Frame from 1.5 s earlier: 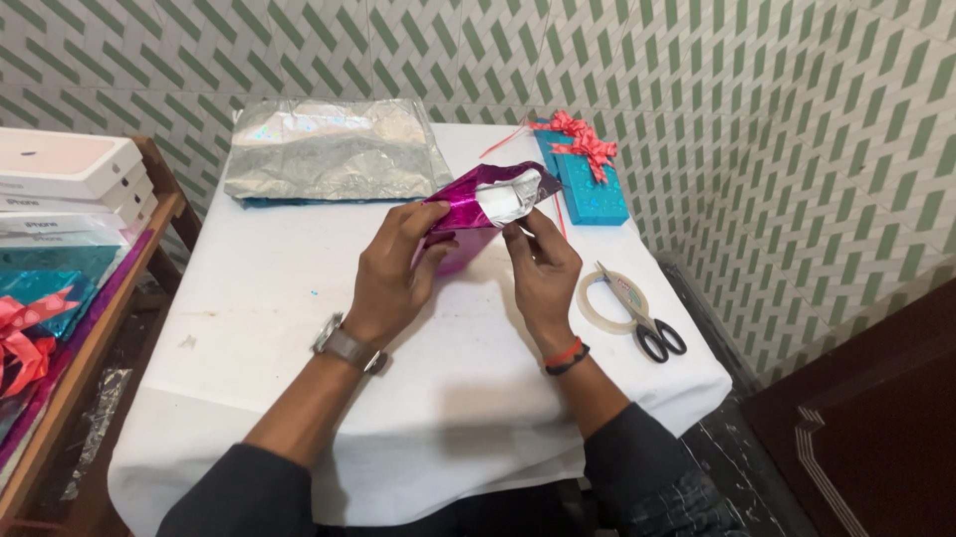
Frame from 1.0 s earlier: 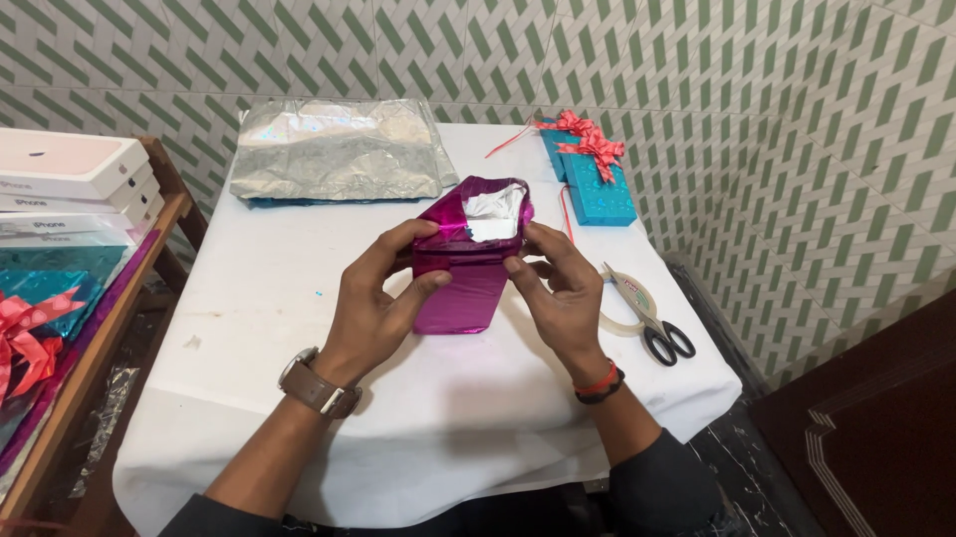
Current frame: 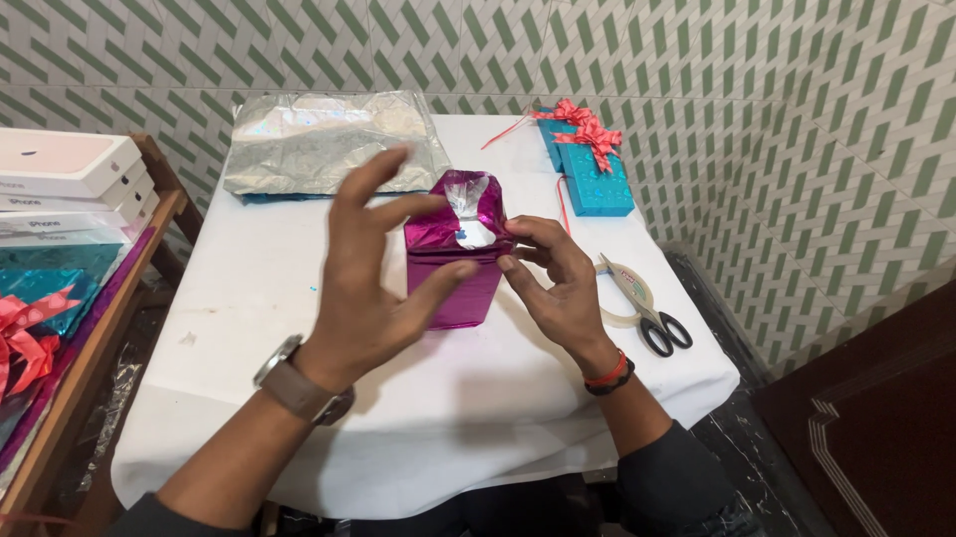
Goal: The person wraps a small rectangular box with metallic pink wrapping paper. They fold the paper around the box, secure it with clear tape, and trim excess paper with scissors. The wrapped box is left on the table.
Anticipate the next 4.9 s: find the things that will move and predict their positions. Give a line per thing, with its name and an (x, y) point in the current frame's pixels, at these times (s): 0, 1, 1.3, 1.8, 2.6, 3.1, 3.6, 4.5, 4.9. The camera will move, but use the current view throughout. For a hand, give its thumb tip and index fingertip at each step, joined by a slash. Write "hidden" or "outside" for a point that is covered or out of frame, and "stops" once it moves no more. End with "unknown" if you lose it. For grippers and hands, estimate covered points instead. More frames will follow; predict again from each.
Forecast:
box wrapped in metallic pink paper: (456, 255) (452, 257) (460, 274) (456, 265) (454, 263) (454, 264) (455, 262) (458, 272) (460, 274)
left hand: (464, 269)/(430, 210) (466, 270)/(454, 203) (486, 244)/(473, 231) (463, 263)/(457, 210) (435, 254)/(439, 230) (470, 245)/(469, 224) (420, 269)/(418, 240) (437, 243)/(416, 200) (443, 236)/(448, 245)
right hand: (503, 262)/(508, 226) (500, 253)/(493, 222) (498, 258)/(490, 227) (497, 253)/(493, 222) (498, 248)/(494, 222) (501, 245)/(496, 230) (500, 245)/(495, 230) (499, 239)/(501, 206) (489, 235)/(478, 234)

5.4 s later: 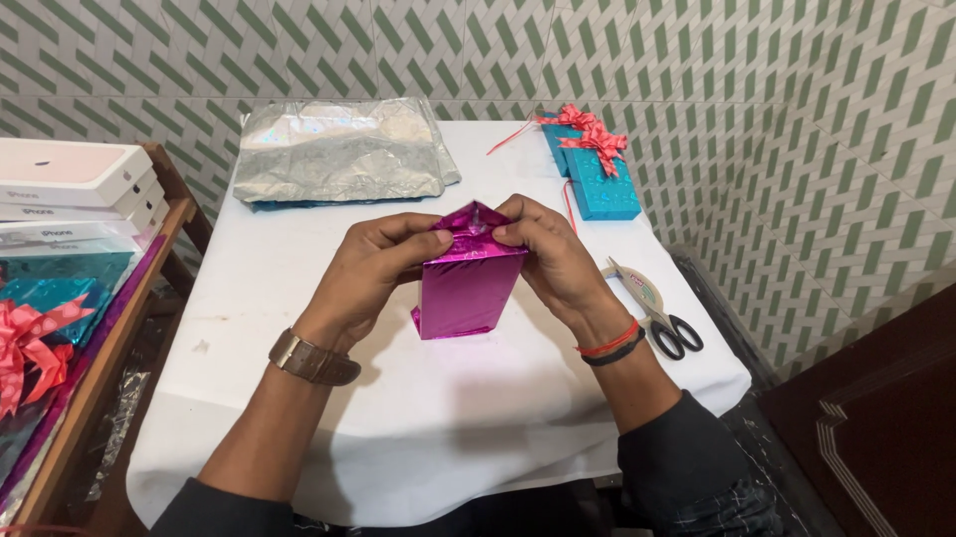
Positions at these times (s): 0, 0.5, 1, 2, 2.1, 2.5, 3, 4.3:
box wrapped in metallic pink paper: (469, 277) (465, 282) (455, 281) (471, 204) (480, 215) (499, 234) (498, 236) (473, 207)
left hand: (443, 237)/(454, 234) (441, 242)/(453, 229) (458, 291)/(440, 244) (369, 170)/(372, 179) (390, 190)/(395, 202) (409, 207)/(403, 202) (412, 218)/(410, 212) (449, 277)/(446, 267)
right hand: (502, 227)/(496, 228) (498, 237)/(488, 229) (502, 234)/(491, 241) (461, 286)/(474, 249) (452, 297)/(468, 254) (471, 277)/(473, 265) (468, 274)/(477, 248) (482, 257)/(496, 216)

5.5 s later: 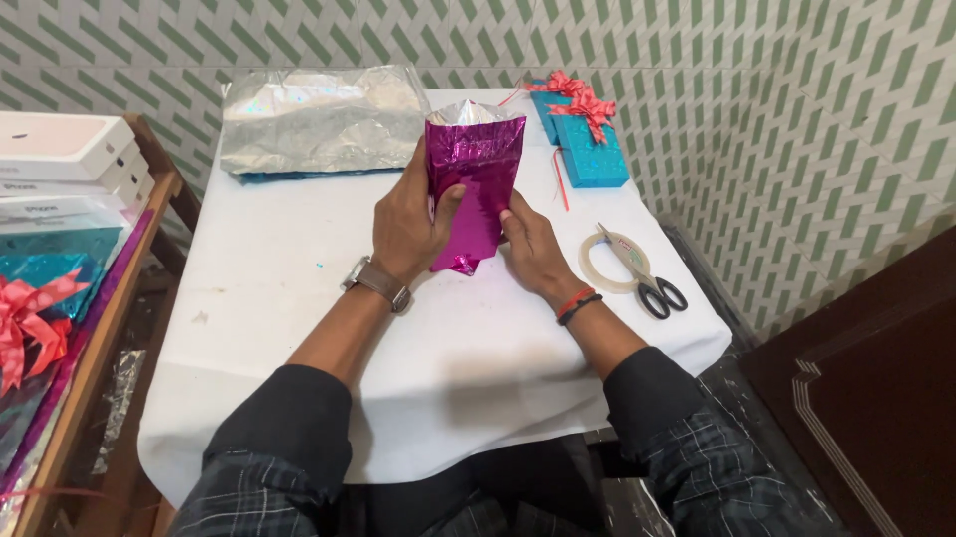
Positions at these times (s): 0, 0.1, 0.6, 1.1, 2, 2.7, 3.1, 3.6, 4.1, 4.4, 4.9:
box wrapped in metallic pink paper: (472, 191) (470, 187) (471, 196) (470, 193) (464, 211) (466, 203) (469, 200) (472, 190) (487, 201) stops
left hand: (464, 185)/(425, 130) (461, 184)/(421, 129) (463, 196)/(419, 133) (463, 198)/(408, 135) (466, 201)/(396, 138) (467, 200)/(402, 143) (469, 200)/(432, 152) (463, 194)/(433, 148) (481, 193)/(453, 156) (475, 181)/(462, 155) (478, 192)/(478, 168)
right hand: (505, 211)/(490, 184) (506, 209)/(490, 184) (492, 107)/(475, 111) (471, 60)/(476, 64) (431, 134)/(456, 146) (442, 145)/(488, 141) (454, 145)/(490, 152) (548, 76)/(529, 63) (521, 185)/(533, 155) (525, 189)/(537, 156) (528, 186)/(528, 160)

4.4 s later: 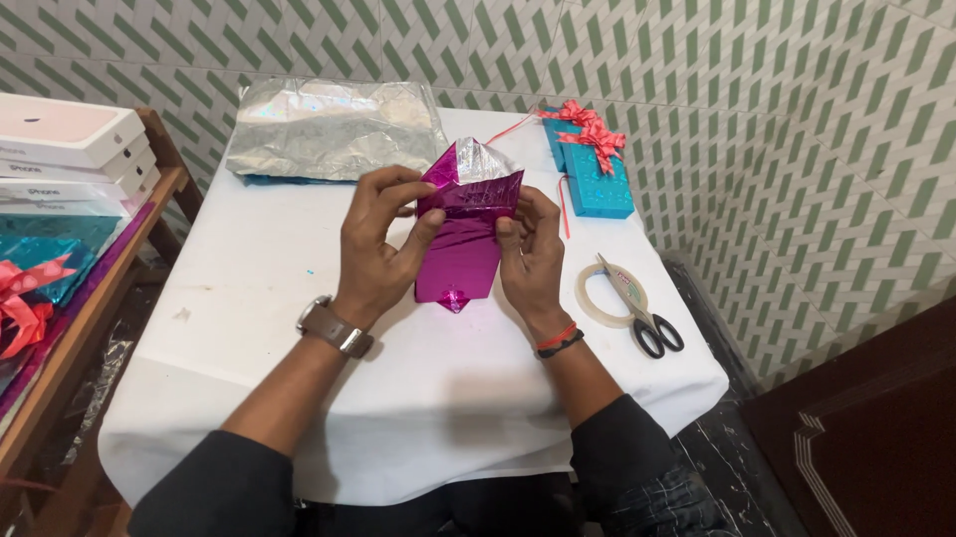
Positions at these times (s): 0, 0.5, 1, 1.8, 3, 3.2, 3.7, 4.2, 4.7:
left hand: (445, 215)/(433, 188) (448, 226)/(447, 202) (447, 229)/(446, 204) (433, 207)/(430, 194) (407, 228)/(388, 177) (414, 232)/(385, 194) (420, 233)/(407, 202) (429, 218)/(425, 197) (431, 199)/(428, 197)
right hand: (500, 224)/(516, 190) (504, 220)/(506, 194) (502, 225)/(501, 203) (497, 209)/(497, 201) (506, 226)/(509, 202) (506, 229)/(509, 205) (503, 229)/(505, 204) (504, 225)/(506, 204) (502, 206)/(504, 196)

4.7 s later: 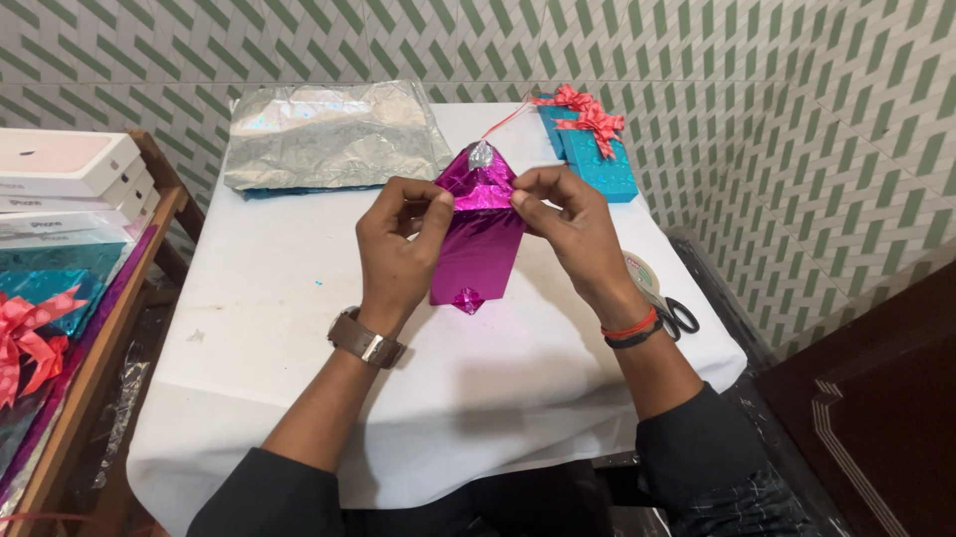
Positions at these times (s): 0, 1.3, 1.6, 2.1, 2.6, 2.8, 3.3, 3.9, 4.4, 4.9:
black-handled scissors: (669, 309) (669, 309) (669, 309) (669, 309) (669, 309) (669, 309) (669, 309) (669, 309) (669, 309) (630, 282)
left hand: (448, 198)/(444, 196) (449, 185)/(459, 186) (450, 185)/(466, 178) (449, 186)/(467, 180) (450, 188)/(466, 187) (451, 189)/(467, 193) (444, 195)/(454, 197) (482, 211)/(493, 194) (499, 230)/(489, 193) (488, 232)/(488, 191)
right hand: (518, 200)/(519, 190) (507, 181)/(498, 180) (512, 182)/(498, 174) (512, 182)/(498, 176) (519, 184)/(507, 190) (520, 184)/(506, 190) (528, 177)/(514, 198) (532, 176)/(514, 195) (521, 171)/(507, 190) (621, 239)/(625, 235)

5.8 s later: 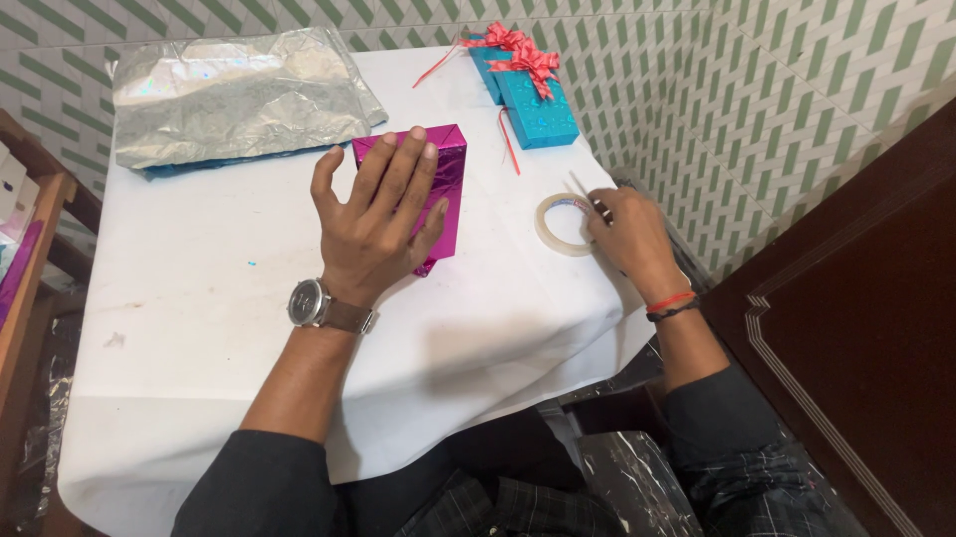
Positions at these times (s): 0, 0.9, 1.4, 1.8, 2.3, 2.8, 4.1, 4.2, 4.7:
black-handled scissors: (600, 209) (548, 236) (501, 260) (486, 268) (467, 278) (479, 273) (550, 222) (548, 219) (528, 225)
roll of clear tape: (568, 224) (548, 181) (508, 187) (495, 196) (481, 225) (450, 243) stops
left hand: (439, 194)/(431, 149) (434, 194)/(428, 151) (442, 208)/(436, 176) (441, 203)/(436, 191) (432, 193)/(426, 198) (444, 196)/(423, 198) (449, 202)/(424, 190) stops
right hand: (594, 216)/(593, 195) (526, 234)/(536, 214) (485, 246)/(489, 218) (471, 255)/(476, 228) (467, 281)/(468, 258) (461, 280)/(465, 253) (542, 205)/(513, 204) (547, 202)/(512, 208) (533, 234)/(525, 193)

